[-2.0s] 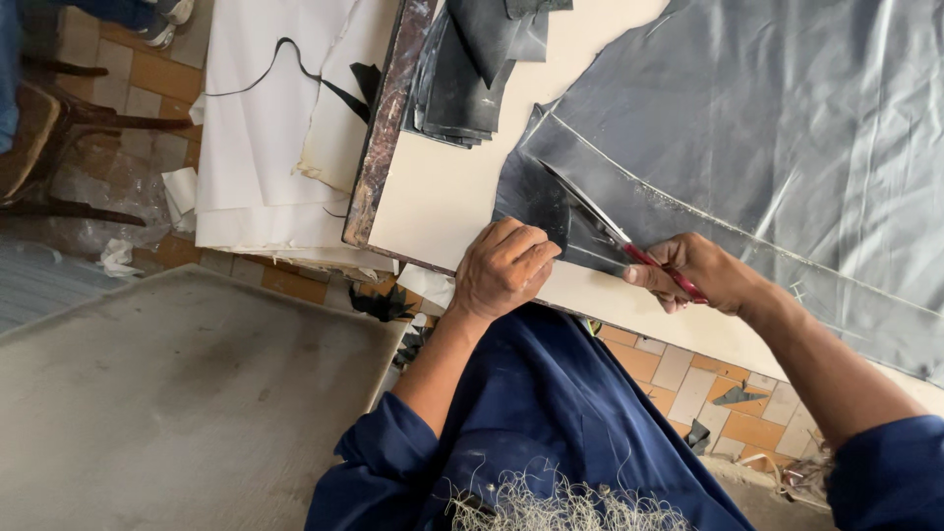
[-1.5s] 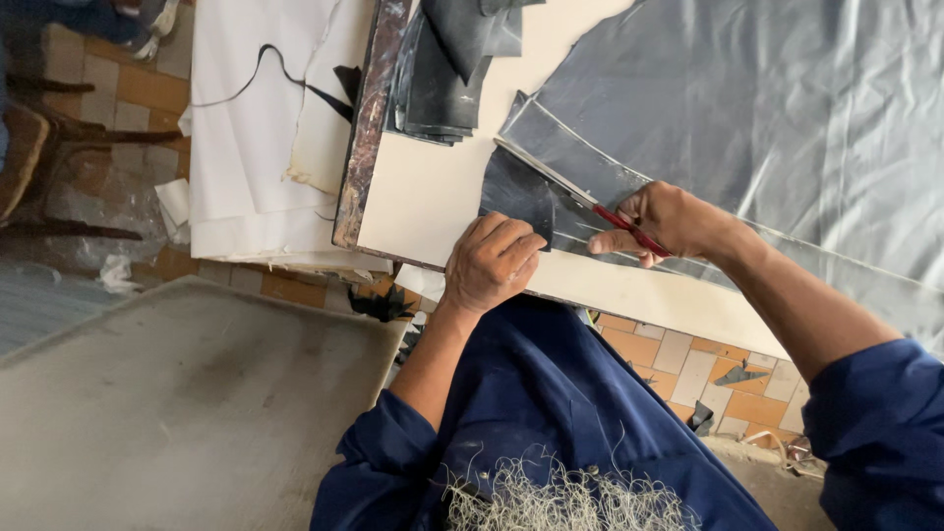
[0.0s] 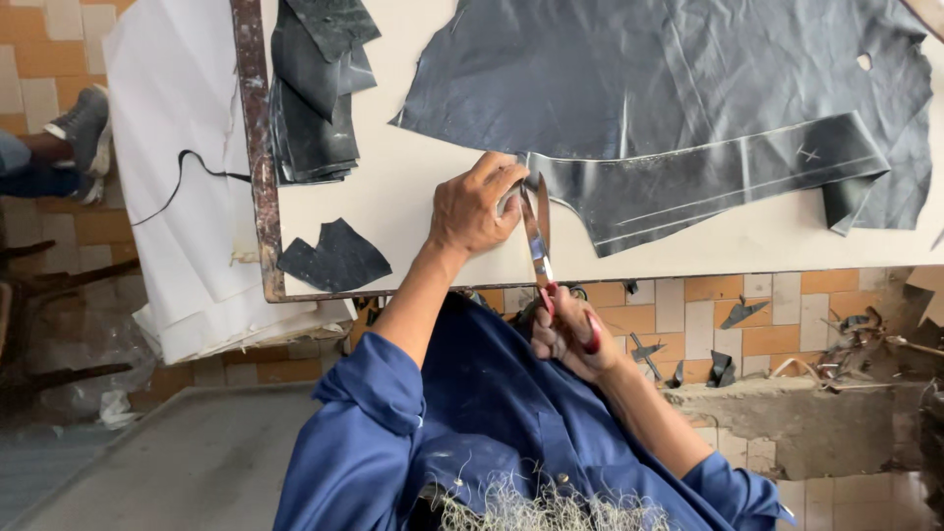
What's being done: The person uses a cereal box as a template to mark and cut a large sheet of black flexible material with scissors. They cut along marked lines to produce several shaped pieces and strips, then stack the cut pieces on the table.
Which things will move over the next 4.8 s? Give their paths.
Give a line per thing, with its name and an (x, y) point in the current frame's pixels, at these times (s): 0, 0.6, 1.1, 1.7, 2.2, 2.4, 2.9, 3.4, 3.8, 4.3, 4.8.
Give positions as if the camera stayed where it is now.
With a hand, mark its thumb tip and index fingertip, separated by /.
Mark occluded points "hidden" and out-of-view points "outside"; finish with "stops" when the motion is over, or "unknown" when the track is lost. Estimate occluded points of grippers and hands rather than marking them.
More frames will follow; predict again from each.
red-handled scissors: (541, 265) (525, 273) (522, 264) (518, 260) (691, 348) (706, 314) (767, 284) (885, 292) (917, 217) (890, 252) (907, 211)
long chalk-marked black leather strip: (715, 180) (686, 197) (692, 199) (689, 192) (673, 196) (697, 192) (644, 214) (634, 222) (732, 219) (451, 170) (472, 228)
small black leather sliver: hidden hidden hidden (518, 170) (451, 194) (451, 194) hidden hidden hidden hidden hidden
left hand: (507, 197)/(518, 176) (498, 182)/(513, 174) (499, 190)/(512, 175) (505, 189)/(502, 186) (586, 192)/(569, 163) (597, 215)/(588, 194) (353, 220)/(341, 210) (791, 227)/(790, 182) (823, 171)/(822, 158) (297, 110)/(233, 90) (292, 218)/(265, 220)
right hand: (565, 290)/(546, 323) (551, 311)/(528, 345) (528, 282)/(512, 319) (506, 288)/(506, 311) (629, 380)/(641, 376) (647, 360)/(651, 340) (712, 332)/(723, 332) (804, 331)/(815, 341) (810, 289)/(889, 219) (662, 250)/(656, 234) (837, 246)/(856, 234)

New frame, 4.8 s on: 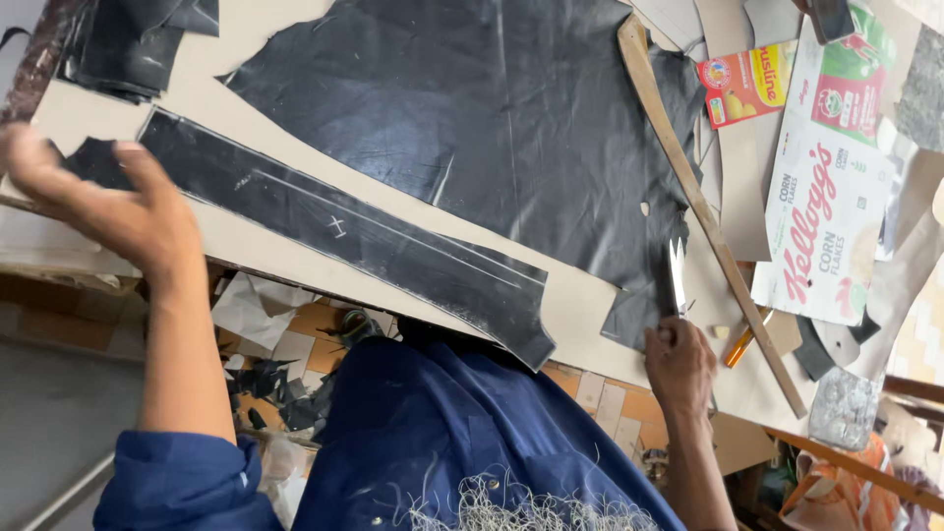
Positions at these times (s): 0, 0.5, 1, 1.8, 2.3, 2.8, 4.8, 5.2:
red-handled scissors: (680, 307) (659, 292) (614, 322) (539, 295) (507, 278) (493, 263) (774, 270) (774, 270)
long chalk-marked black leather strip: (347, 229) (306, 208) (333, 200) (340, 204) (331, 210) (344, 210) (737, 241) (489, 215)
left hand: (147, 149)/(112, 139) (501, 318)/(478, 290) (495, 316)/(492, 295) (497, 313)/(496, 299) (497, 318)/(496, 302) (502, 325)/(503, 310) (539, 286)/(551, 258) (336, 150)/(315, 122)
right hand: (642, 334)/(657, 328) (645, 339)/(670, 331) (650, 343)/(653, 354) (565, 318)/(595, 324) (523, 301)/(556, 304) (503, 281)/(538, 288) (877, 199)/(901, 193) (636, 257)/(664, 256)

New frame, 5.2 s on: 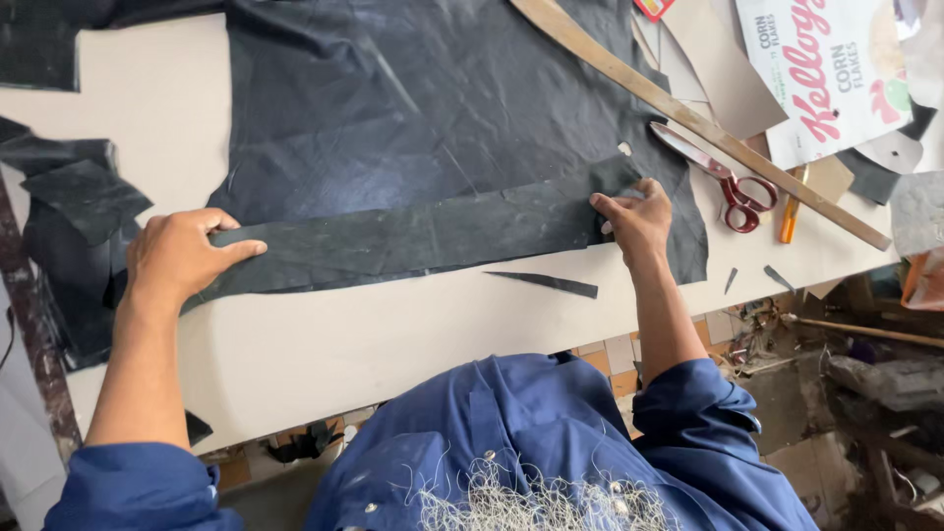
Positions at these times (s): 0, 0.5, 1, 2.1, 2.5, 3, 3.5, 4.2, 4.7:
large black leather sheet: (435, 96) (435, 96) (435, 96) (435, 96) (435, 96) (425, 91) (389, 109) (376, 134) (416, 141)
long chalk-marked black leather strip: (428, 236) (451, 234) (412, 241) (440, 222) (440, 222) (440, 222) (398, 226) (384, 260) (362, 268)
long curved wooden ruler: (693, 121) (693, 121) (693, 121) (693, 121) (696, 116) (742, 83) (716, 124) stops
left hand: (260, 252)/(234, 236) (242, 266)/(195, 224) (207, 275)/(156, 243) (227, 295)/(201, 267) (183, 281)/(128, 292) (184, 221)/(140, 232) (170, 237)/(134, 238) (165, 278)/(109, 278) (259, 316)/(236, 298)
right hand: (597, 202)/(629, 186) (626, 230)/(646, 198) (608, 231)/(624, 200) (680, 186)/(686, 166) (699, 142)/(701, 140) (761, 120)/(767, 120) (630, 273)/(663, 271) (627, 299)/(651, 288) (533, 308)/(536, 300)

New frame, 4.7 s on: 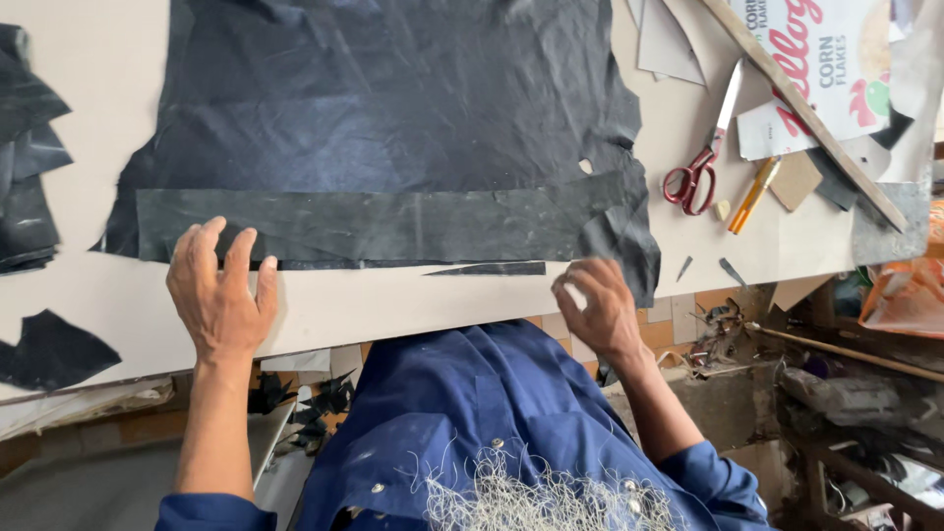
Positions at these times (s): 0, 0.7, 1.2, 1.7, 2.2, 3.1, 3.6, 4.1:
red-handled scissors: (714, 143) (714, 143) (714, 143) (714, 143) (714, 143) (659, 227) (661, 258) (685, 276)
long chalk-marked black leather strip: (383, 226) (419, 223) (491, 210) (450, 210) (440, 213) (375, 278) stops
thin tapered black leather scrap: (493, 268) (536, 291) (529, 310) (529, 310) (529, 310) hidden hidden hidden
left hand: (273, 262)/(251, 240) (489, 297)/(489, 298) (340, 267)/(325, 227) (341, 265)/(315, 221) (340, 281)/(310, 242) (406, 263)/(355, 252) (416, 270)/(362, 260) (412, 297)/(355, 283)
right hand: (556, 288)/(560, 280) (644, 204)/(646, 190) (686, 213)/(681, 201) (688, 215)/(685, 196) (688, 213)/(676, 186) (666, 237)/(684, 232) (690, 226)/(686, 247) (786, 247)/(746, 254)

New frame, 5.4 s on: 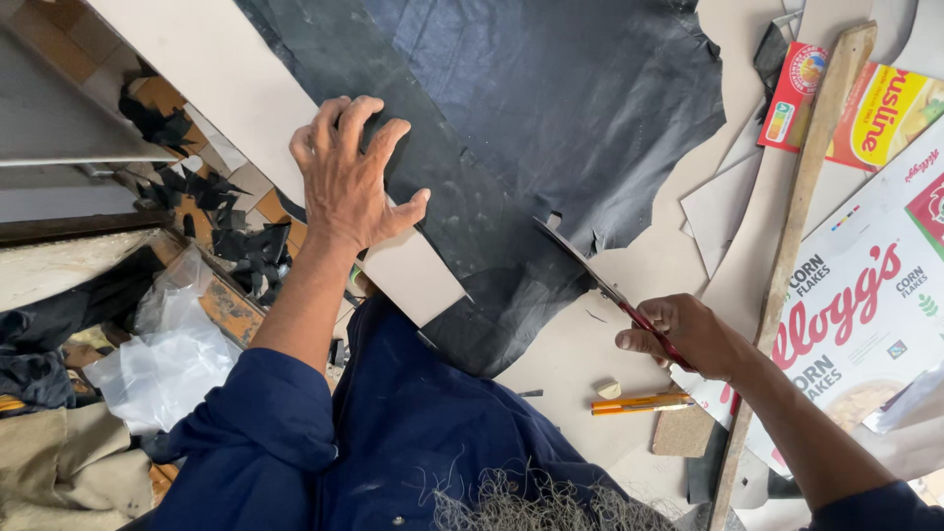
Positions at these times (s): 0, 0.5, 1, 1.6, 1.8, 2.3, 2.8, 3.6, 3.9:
red-handled scissors: (617, 298) (603, 287) (578, 270) (543, 238) (537, 234) (505, 217) (483, 185) (464, 181) (438, 155)
left hand: (421, 190)/(400, 130) (425, 201)/(404, 136) (423, 198)/(403, 136) (424, 199)/(405, 135) (423, 198)/(404, 135) (424, 197)/(401, 129) (424, 196)/(389, 123) (302, 79)/outside (300, 82)/outside
right hand: (620, 342)/(653, 354) (609, 329)/(648, 346) (582, 314)/(614, 326) (554, 285)/(591, 298) (545, 287)/(587, 300) (507, 254)/(550, 272) (488, 233)/(538, 246) (473, 229)/(518, 250) (457, 213)/(501, 232)

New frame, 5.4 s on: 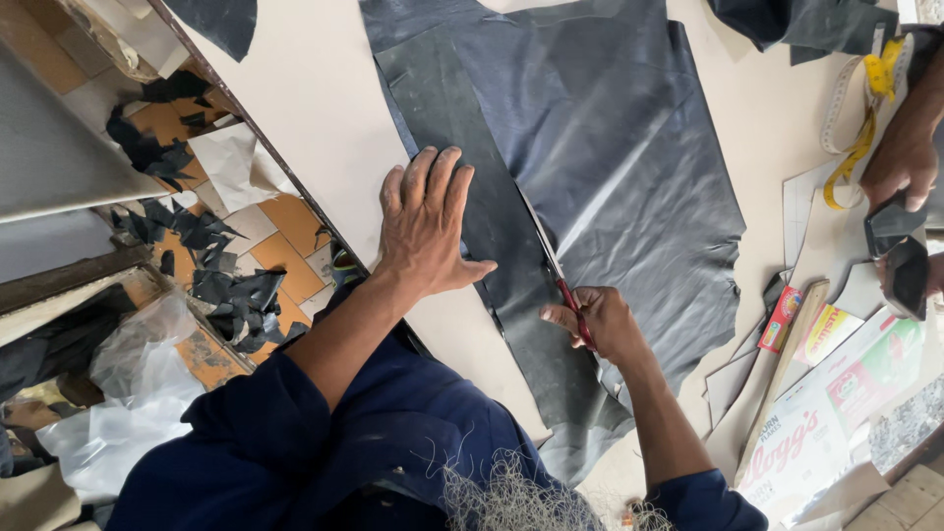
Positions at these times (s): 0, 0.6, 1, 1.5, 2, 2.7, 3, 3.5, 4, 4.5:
red-handled scissors: (559, 276) (544, 249) (532, 215) (515, 186) (496, 156) (478, 104) (504, 253) (385, 204) (393, 157) (399, 133)
left hand: (489, 263)/(466, 165) (487, 267)/(463, 166) (489, 265)/(462, 167) (487, 264)/(460, 167) (482, 265)/(458, 169) (486, 270)/(460, 170) (446, 230)/(452, 152) (422, 130)/(448, 112) (421, 114)/(433, 109) (422, 94)/(426, 85)
right hand: (542, 312)/(576, 329) (526, 281)/(557, 302) (513, 252)/(547, 273) (495, 217)/(526, 245) (475, 186)/(509, 215) (454, 142)/(499, 170) (486, 281)/(483, 310) (381, 222)/(326, 237) (372, 151)/(331, 177) (364, 136)/(338, 165)

